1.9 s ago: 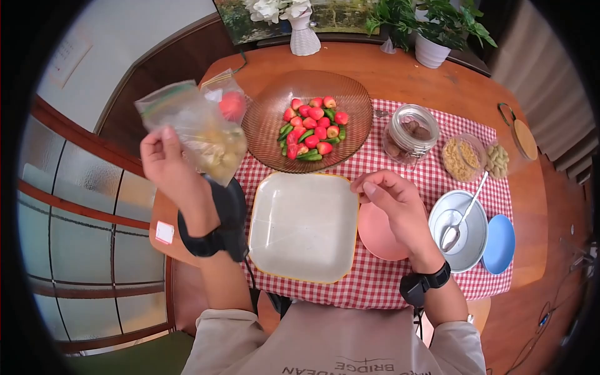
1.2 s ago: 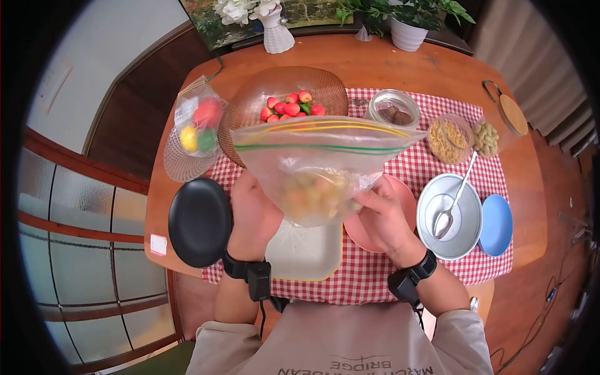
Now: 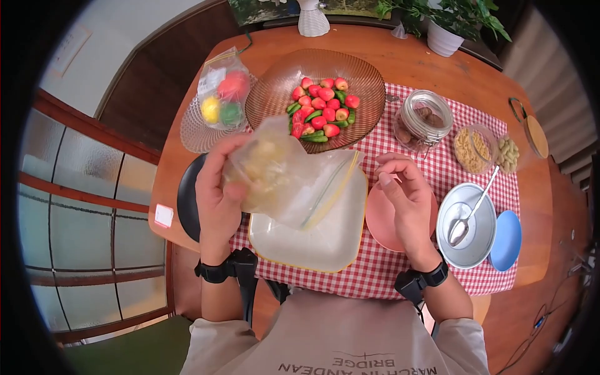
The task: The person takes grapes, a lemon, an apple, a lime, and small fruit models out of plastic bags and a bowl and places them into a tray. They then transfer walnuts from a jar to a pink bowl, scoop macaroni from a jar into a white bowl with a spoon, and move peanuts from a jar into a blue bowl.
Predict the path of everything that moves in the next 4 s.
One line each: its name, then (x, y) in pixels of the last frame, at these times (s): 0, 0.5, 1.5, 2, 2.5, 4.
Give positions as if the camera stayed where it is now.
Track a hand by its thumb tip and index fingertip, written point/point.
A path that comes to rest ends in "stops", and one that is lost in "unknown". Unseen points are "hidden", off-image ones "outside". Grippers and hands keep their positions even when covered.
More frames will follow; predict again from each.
clear zip bag with yellow-green seal and white label: (291, 178) (294, 185) (290, 185) (300, 191) (312, 173) (211, 185)
bunch of green grapes: (263, 176) (273, 189) (274, 196) (289, 197) (321, 183) (319, 197)
left hand: (257, 183)/(244, 141) (262, 168)/(263, 155) (262, 166)/(256, 150) (273, 175)/(263, 162) (272, 153)/(264, 140) (223, 112)/(217, 104)
right hand: (382, 178)/(380, 172) (378, 179)/(376, 174) (369, 185)/(368, 178) (369, 185)/(367, 179) (358, 196)/(360, 175) (347, 213)/(353, 183)

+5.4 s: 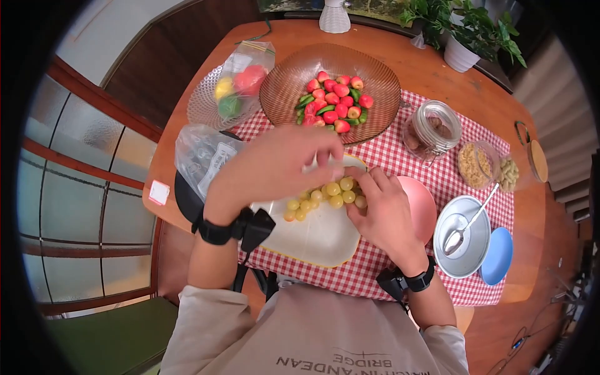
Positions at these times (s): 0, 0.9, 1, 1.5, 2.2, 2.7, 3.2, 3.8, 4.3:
bunch of green grapes: (328, 195) (334, 192) (333, 191) (330, 188) (324, 183) (324, 183) (325, 188) (324, 192) (323, 192)
left hand: (329, 173)/(330, 152) (327, 196)/(332, 185) (322, 198)/(327, 192) (310, 220)/(333, 177) (327, 193)/(332, 169) (321, 192)/(330, 169) (317, 208)/(332, 170) (313, 193)/(321, 171) (308, 200)/(328, 174)
right hand: (352, 209)/(351, 175) (333, 197)/(343, 172) (331, 204)/(340, 174) (332, 212)/(347, 171) (339, 204)/(324, 176) (345, 202)/(324, 177) (339, 204)/(327, 176) (334, 221)/(322, 178) (337, 222)/(324, 182)

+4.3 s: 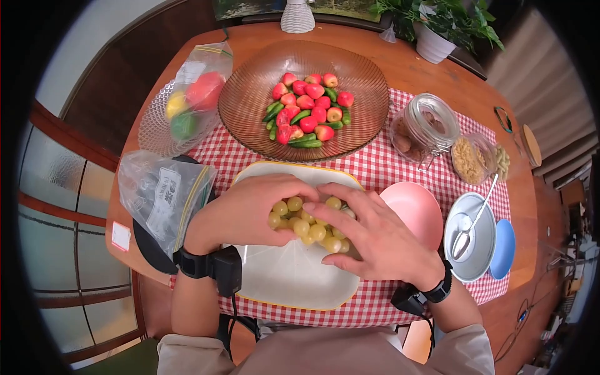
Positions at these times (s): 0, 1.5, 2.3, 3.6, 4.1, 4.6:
bunch of green grapes: (309, 221) (302, 218) (299, 219) (296, 202) (300, 211) (299, 224)
left hand: (292, 233)/(312, 197) (277, 220)/(305, 193) (297, 221)/(304, 203) (293, 217)/(291, 176) (276, 225)/(312, 180) (289, 220)/(295, 198)
right hand: (332, 255)/(310, 211) (325, 242)/(318, 199) (323, 248)/(321, 217) (336, 248)/(325, 206) (333, 246)/(305, 207) (335, 241)/(328, 201)

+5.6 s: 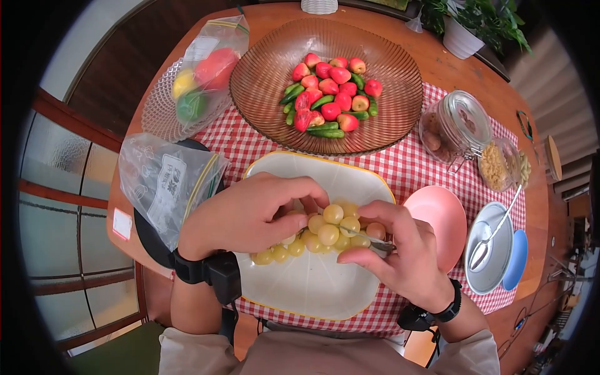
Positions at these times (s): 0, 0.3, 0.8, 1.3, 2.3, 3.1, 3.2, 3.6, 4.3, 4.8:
bunch of green grapes: (326, 230) (324, 232) (325, 231) (330, 222) (322, 225) (324, 233) (323, 231) (329, 220) (332, 206) (318, 216)
left hand: (299, 227)/(320, 210) (309, 258)/(315, 220) (307, 241)/(312, 215) (307, 246)/(311, 211) (298, 246)/(321, 203) (295, 214)/(308, 190) (294, 230)/(311, 204) (302, 236)/(326, 181) (312, 254)/(319, 200) (286, 226)/(308, 200)
right hand: (337, 267)/(358, 218) (339, 264)/(364, 228) (336, 270)/(358, 224) (346, 250)/(367, 220) (342, 256)/(337, 220) (341, 281)/(343, 252) (338, 278)/(330, 244) (352, 254)/(334, 203) (355, 246)/(344, 207) (363, 223)/(336, 188)

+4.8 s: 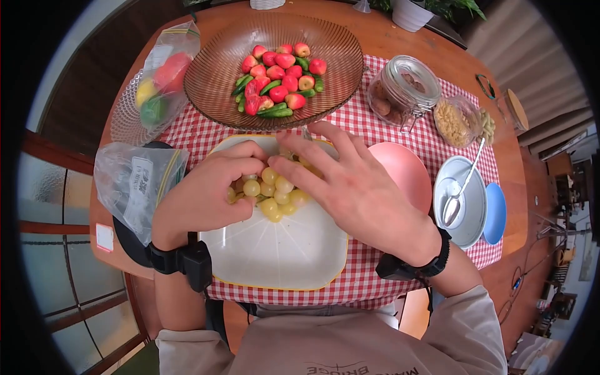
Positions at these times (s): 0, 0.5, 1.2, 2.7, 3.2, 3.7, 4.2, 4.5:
bunch of green grapes: (274, 187) (282, 186) (287, 221) (278, 200) (281, 192) (274, 177) (283, 191) (277, 192)
left hand: (248, 203)/(264, 175) (261, 208)/(264, 169) (269, 242)/(274, 193) (264, 215)/(265, 175) (260, 212)/(274, 177) (259, 188)/(265, 156) (262, 204)/(277, 156) (270, 220)/(275, 177)
right hand: (318, 187)/(283, 156) (322, 199)/(294, 163) (306, 246)/(283, 213) (305, 233)/(297, 179) (308, 214)/(292, 167) (311, 211)/(292, 176) (309, 212)/(307, 171) (305, 222)/(294, 180)

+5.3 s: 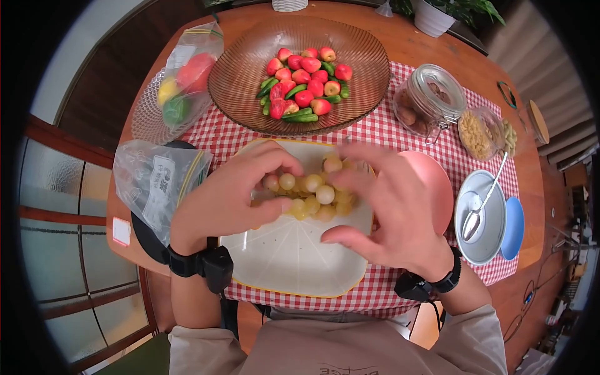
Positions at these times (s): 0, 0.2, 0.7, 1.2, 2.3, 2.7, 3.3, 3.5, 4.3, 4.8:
bunch of green grapes: (314, 192) (301, 194) (310, 200) (313, 185) (313, 181) (316, 186) (319, 233) (313, 210) (307, 200) (305, 203)
left hand: (284, 209)/(292, 175) (286, 227)/(303, 174) (282, 216)/(305, 164) (293, 222)/(307, 163) (296, 225)/(309, 150) (292, 220)/(307, 160) (275, 169)/(263, 177) (281, 180)/(293, 157) (285, 220)/(302, 170) (295, 219)/(287, 200)
right hand: (325, 241)/(336, 180) (329, 234)/(307, 196) (323, 235)/(310, 169) (333, 235)/(334, 195) (330, 236)/(319, 203) (333, 221)/(332, 177) (321, 270)/(297, 259) (320, 243)/(313, 205) (320, 231)/(335, 176) (322, 230)/(336, 195)

